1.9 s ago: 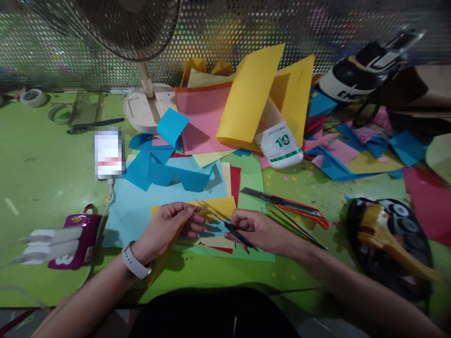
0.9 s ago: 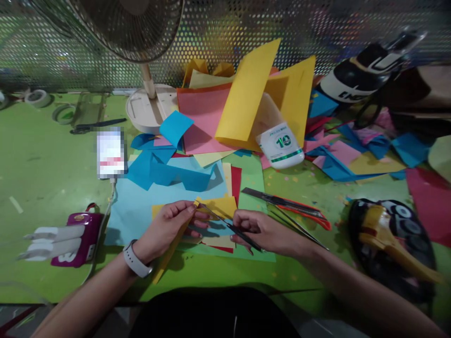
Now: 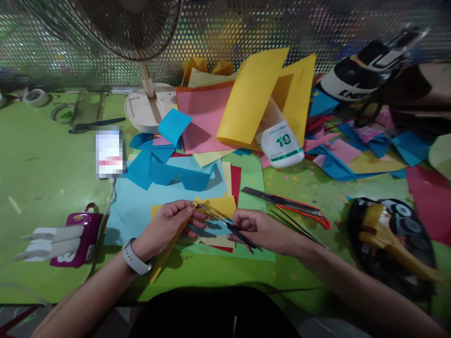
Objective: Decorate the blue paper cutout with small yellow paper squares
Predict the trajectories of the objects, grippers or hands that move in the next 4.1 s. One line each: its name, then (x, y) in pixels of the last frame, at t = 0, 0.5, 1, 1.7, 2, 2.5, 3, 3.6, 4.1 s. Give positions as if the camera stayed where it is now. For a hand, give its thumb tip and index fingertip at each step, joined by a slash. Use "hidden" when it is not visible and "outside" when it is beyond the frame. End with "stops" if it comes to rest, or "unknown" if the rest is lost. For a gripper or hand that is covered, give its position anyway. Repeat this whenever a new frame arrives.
thin yellow paper strip: (170, 247) (172, 244) (172, 247) (179, 248) (179, 250) (177, 248) (176, 247) (177, 245) (183, 244)
left hand: (200, 206)/(202, 210) (197, 203)/(202, 199) (197, 208)/(201, 195) (197, 208)/(193, 184) (200, 212)/(197, 186) (199, 209)/(200, 201) (200, 209)/(201, 213) (196, 204)/(200, 199) (198, 209)/(200, 190)
right hand: (226, 242)/(239, 234) (230, 239)/(241, 230) (229, 243)/(240, 233) (233, 250)/(246, 234) (235, 251)/(246, 237) (234, 248)/(244, 234) (231, 247)/(243, 235) (233, 246)/(247, 232) (234, 250)/(247, 234)

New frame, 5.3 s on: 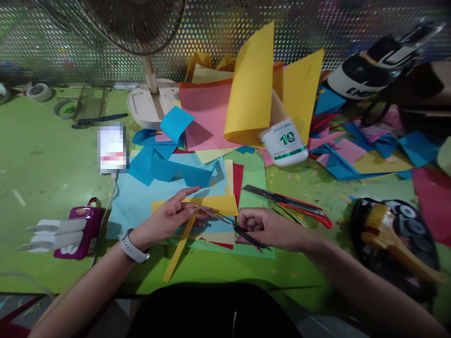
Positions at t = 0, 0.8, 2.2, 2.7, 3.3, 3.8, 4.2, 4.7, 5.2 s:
black-handled scissors: (235, 227) (225, 227) (238, 198) (234, 220) (232, 226) stops
thin yellow paper strip: (182, 242) (196, 247) (206, 255) (184, 242) (174, 246) (174, 245) (174, 246) (173, 246) (173, 242)
left hand: (201, 208)/(203, 189) (198, 204)/(201, 185) (219, 233)/(213, 240) (202, 206)/(200, 215) (205, 208)/(205, 217) (204, 207)/(208, 216) (203, 207)/(209, 215) (206, 210)/(206, 217) (202, 208)/(202, 220)
right hand: (234, 248)/(247, 234) (220, 253)/(209, 212) (231, 220)/(223, 197) (233, 234)/(223, 218) (230, 250)/(225, 232) (227, 251)/(226, 234) (226, 250)/(224, 234) (224, 247)/(223, 231) (224, 247)/(226, 230)

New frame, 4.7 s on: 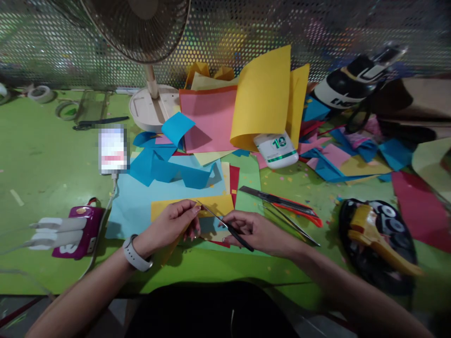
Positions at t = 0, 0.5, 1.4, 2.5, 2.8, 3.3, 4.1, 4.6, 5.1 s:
black-handled scissors: (226, 224) (228, 223) (227, 227) (227, 225) (226, 222) (263, 228) (265, 229) stops
thin yellow paper strip: (173, 244) (173, 240) (174, 240) (174, 237) (175, 237) (195, 238) (236, 225) (266, 161) (261, 161)
left hand: (204, 208)/(205, 216) (201, 207)/(201, 220) (200, 205)/(204, 211) (200, 205)/(205, 211) (202, 205)/(205, 212) (205, 210)/(208, 213) (208, 207)/(210, 205) (202, 212)/(206, 206) (198, 225)/(203, 219)
right hand: (222, 244)/(221, 230) (222, 244)/(223, 229) (224, 244)/(222, 236) (221, 243)/(221, 235) (221, 240)/(221, 230) (257, 239)/(254, 224) (233, 231)/(239, 237) (264, 164)/(267, 172) (268, 177)/(267, 177)

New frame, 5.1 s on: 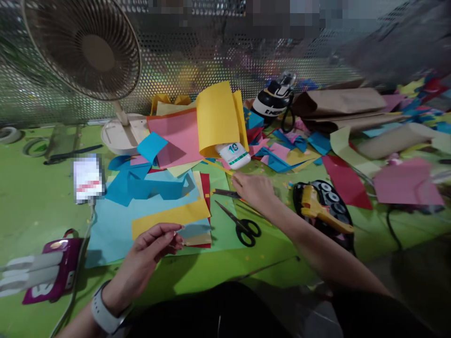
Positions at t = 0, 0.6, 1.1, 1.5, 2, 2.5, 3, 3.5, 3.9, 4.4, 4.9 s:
metal tweezers: hidden (257, 206) (258, 208) (229, 213) (229, 223) (235, 215) (231, 227) (228, 231) (223, 246) stops
blue paper cutout: (158, 187) (158, 187) (158, 187) (158, 187) (158, 187) (158, 187) (158, 187) (156, 189) (153, 208) (168, 204) (205, 188)
left hand: (175, 233)/(180, 228) (172, 236)/(176, 230) (184, 252)/(189, 226) (184, 260)/(188, 232) (189, 270)/(189, 231) (187, 268)/(188, 232) (134, 204)/(125, 187) (130, 194)/(135, 182) (121, 195)/(126, 190) (131, 195)/(132, 188) (179, 218)/(179, 218)
right hand: (234, 180)/(235, 180) (257, 206)/(257, 203) (259, 211)/(258, 207) (238, 216)/(229, 211) (236, 220)/(233, 219) (240, 219)/(238, 213) (238, 228)/(235, 223) (235, 232)/(232, 227) (232, 221)/(227, 216) (200, 229)/(192, 195) (188, 209)/(186, 210)

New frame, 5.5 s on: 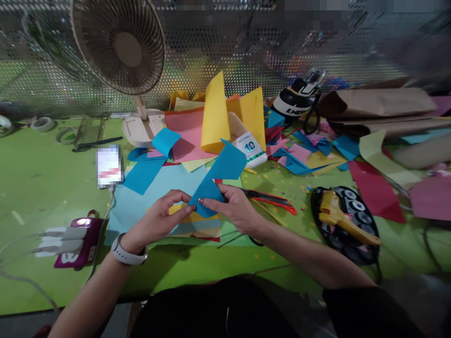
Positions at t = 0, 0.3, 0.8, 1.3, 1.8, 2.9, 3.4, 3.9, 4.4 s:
blue paper cutout: (217, 180) (219, 180) (219, 184) (221, 185) (223, 185) (211, 178) (208, 175) (199, 175) (218, 179)
right hand: (201, 204)/(198, 195) (200, 203)/(197, 199) (199, 203)/(198, 202) (199, 204)/(197, 203) (199, 204)/(198, 201) (214, 182)/(220, 190) (210, 206)/(204, 205) (211, 211)/(203, 206) (218, 214)/(215, 219)

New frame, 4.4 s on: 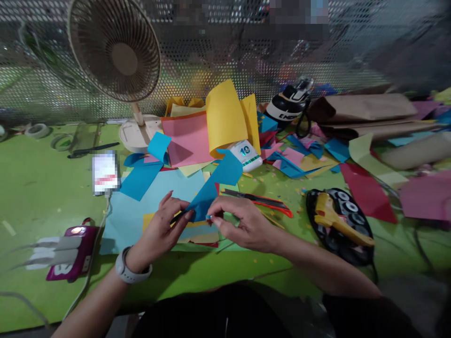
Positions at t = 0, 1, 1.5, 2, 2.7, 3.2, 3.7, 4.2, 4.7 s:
blue paper cutout: (215, 184) (178, 180) (187, 190) (198, 197) (198, 196) (192, 197) stops
yellow hot glue gun: (336, 220) (336, 218) (359, 200) (225, 219) (220, 216) (218, 216) (217, 216) (218, 218) (287, 222)
left hand: (191, 215)/(192, 215) (163, 197)/(160, 193) (167, 204)/(168, 201) (172, 211)/(173, 213) (174, 213)/(176, 216) (174, 214)/(176, 215) (174, 215)/(177, 214) (174, 214)/(178, 214) (172, 211)/(173, 213)
right hand: (215, 220)/(213, 225) (338, 229)/(339, 214) (348, 219)/(349, 212) (212, 234)/(211, 231) (206, 231)/(211, 229) (205, 232)/(208, 231) (204, 231)/(208, 232) (206, 233)/(212, 235) (270, 226)/(275, 221)

